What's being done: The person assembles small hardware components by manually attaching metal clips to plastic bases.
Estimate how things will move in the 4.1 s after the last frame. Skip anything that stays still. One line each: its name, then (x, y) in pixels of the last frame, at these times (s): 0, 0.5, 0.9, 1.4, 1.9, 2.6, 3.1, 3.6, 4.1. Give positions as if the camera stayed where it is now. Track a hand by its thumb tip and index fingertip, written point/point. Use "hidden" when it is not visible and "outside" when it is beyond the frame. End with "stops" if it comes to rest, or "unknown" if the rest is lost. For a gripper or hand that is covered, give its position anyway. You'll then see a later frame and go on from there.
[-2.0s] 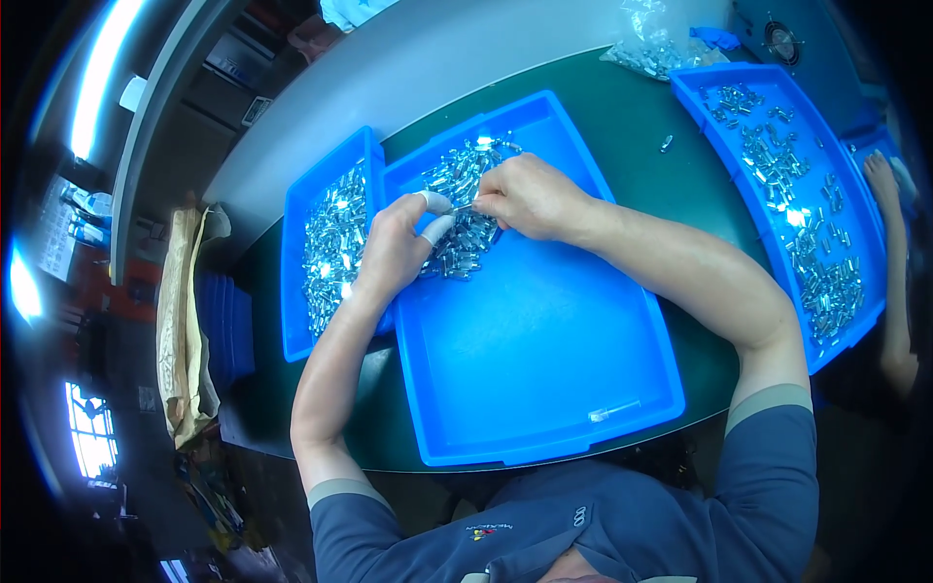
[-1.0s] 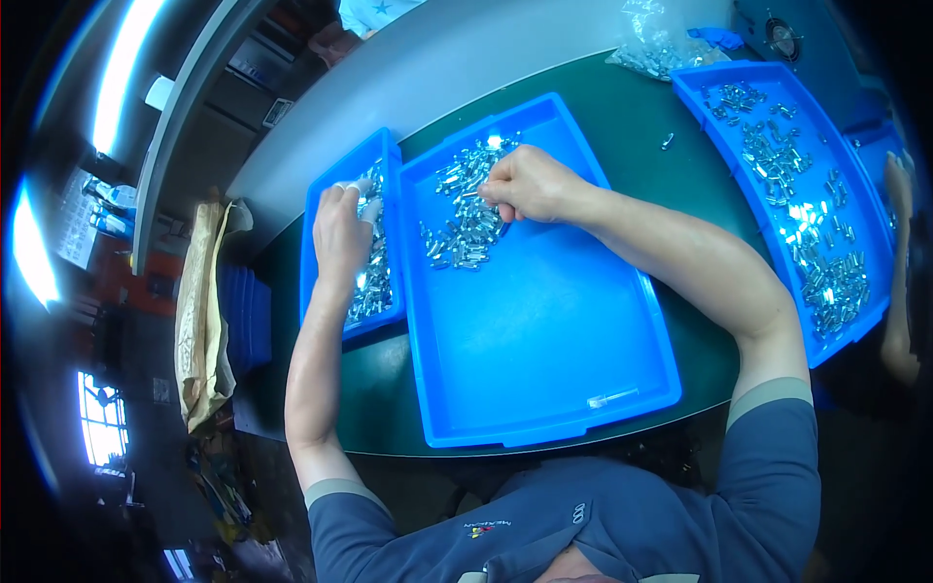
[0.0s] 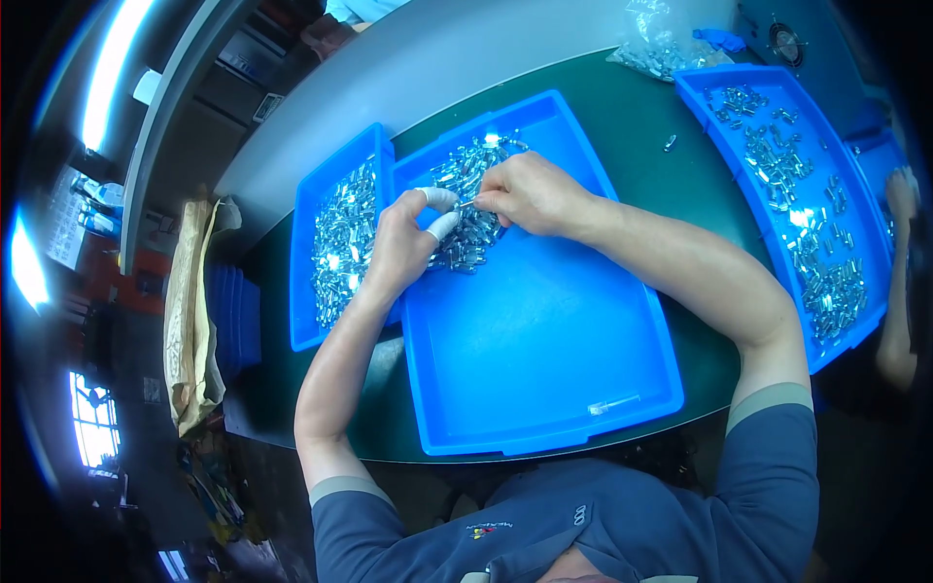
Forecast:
thin metal pin: (469, 204) (469, 205) (475, 212) (463, 204) (463, 213) (463, 190) stops
small shiny metal sleeve: hidden hidden hidden hidden hidden (446, 193) (448, 192) (399, 193) hidden
left hand: (455, 219)/(450, 200) (456, 221)/(454, 203) (457, 228)/(460, 210) (405, 232)/(407, 213) (428, 222)/(433, 205) (443, 200)/(443, 187) (446, 194)/(450, 184) (388, 193)/(390, 183) (440, 235)/(431, 228)
right hand: (479, 201)/(493, 209) (478, 204)/(490, 205) (480, 210)/(494, 213) (476, 198)/(487, 198) (476, 205)/(485, 208) (479, 186)/(483, 193) (475, 181)/(488, 193) stops

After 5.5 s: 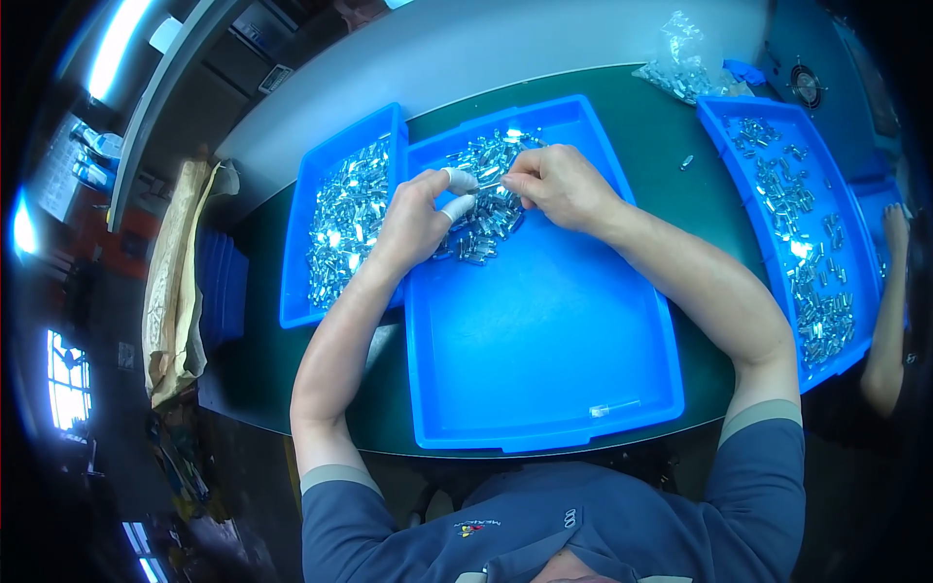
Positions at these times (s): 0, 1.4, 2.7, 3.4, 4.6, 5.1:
small shiny metal sleeve: hidden hidden (437, 254) (486, 191) hidden hidden
left hand: (470, 202)/(468, 185) (459, 218)/(453, 207) (432, 238)/(428, 220) (492, 204)/(492, 183) (387, 196)/(380, 171) (441, 226)/(436, 207)

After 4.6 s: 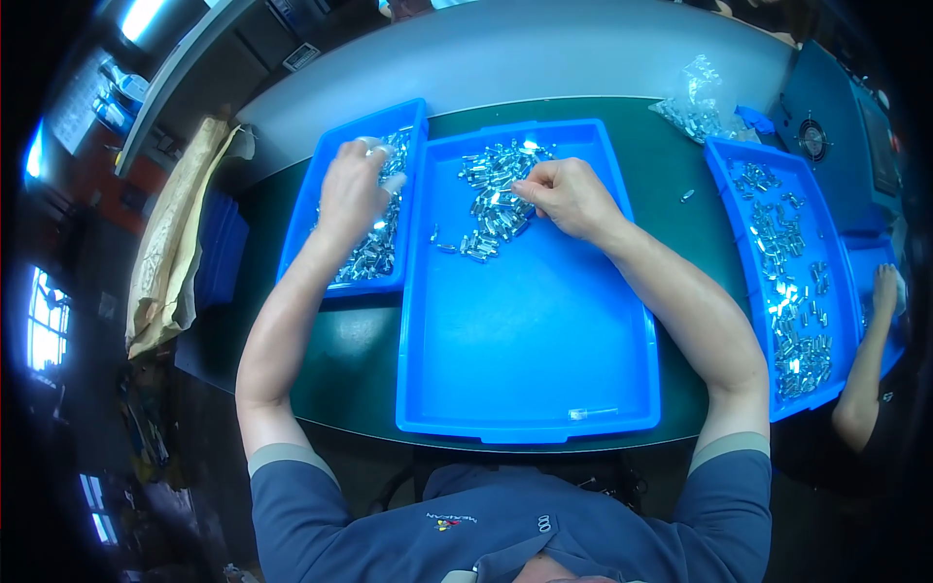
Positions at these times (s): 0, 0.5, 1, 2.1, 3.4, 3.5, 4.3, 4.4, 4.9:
left hand: (401, 184)/(398, 159) (448, 220)/(445, 202) (484, 186)/(485, 181) (483, 198)/(484, 190) (476, 193)/(476, 189) (477, 193)/(477, 189) (471, 201)/(470, 193) (428, 180)/(423, 167) (458, 249)/(455, 226)
right hand: (514, 185)/(531, 201) (509, 193)/(524, 204) (521, 185)/(523, 198) (517, 192)/(522, 207) (509, 196)/(514, 206) stops

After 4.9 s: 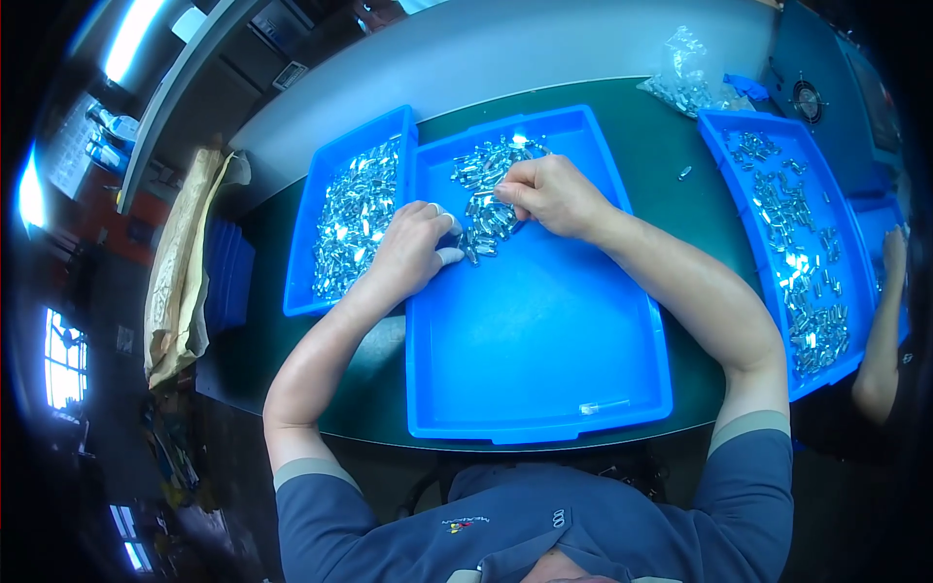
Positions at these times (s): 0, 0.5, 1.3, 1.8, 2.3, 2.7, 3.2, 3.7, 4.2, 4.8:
thin metal pin: (487, 192) (489, 198) (487, 192) (487, 196) (489, 208) (492, 207) (490, 205) (483, 198) (483, 208) (482, 221)
small shiny metal sleeve: (461, 243) (475, 204) hidden hidden hidden hidden hidden hidden hidden hidden
small shiny metal sleeve: hidden hidden hidden (466, 223) (477, 211) (480, 212) (481, 211) hidden hidden hidden
small shiny metal sleeve: hidden hidden (467, 259) (467, 259) (467, 259) (467, 259) (467, 259) (467, 259) (458, 254) (479, 225)
left hand: (461, 252)/(455, 229) (469, 213)/(468, 193) (384, 194)/(387, 172) (464, 228)/(461, 217) (473, 220)/(470, 204) (476, 220)/(473, 205) (474, 223)/(474, 208) (439, 246)/(434, 224) (453, 259)/(449, 247) (472, 236)/(469, 223)
right hand: (498, 188)/(510, 202) (503, 193)/(511, 202) (499, 189)/(511, 204) (500, 192)/(511, 204) (504, 203)/(518, 212) (503, 203)/(517, 211) (499, 202)/(512, 209) (496, 194)/(511, 204) (496, 201)/(512, 211) (492, 217)/(506, 219)

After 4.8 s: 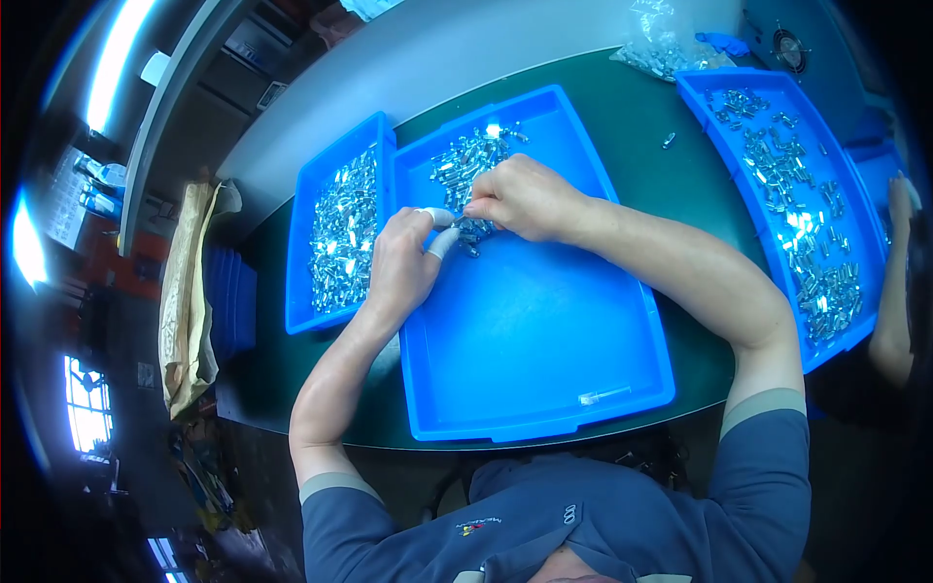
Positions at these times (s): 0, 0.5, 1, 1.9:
thin metal pin: (461, 219) (455, 208) (457, 200) hidden
small shiny metal sleeve: (471, 249) (471, 249) (471, 249) (455, 222)
left hand: (453, 235)/(449, 222) (399, 224)/(393, 215) (465, 265)/(458, 245) (456, 234)/(449, 227)
right hand: (469, 213)/(485, 214) (466, 203)/(486, 205) (468, 194)/(486, 199) unknown

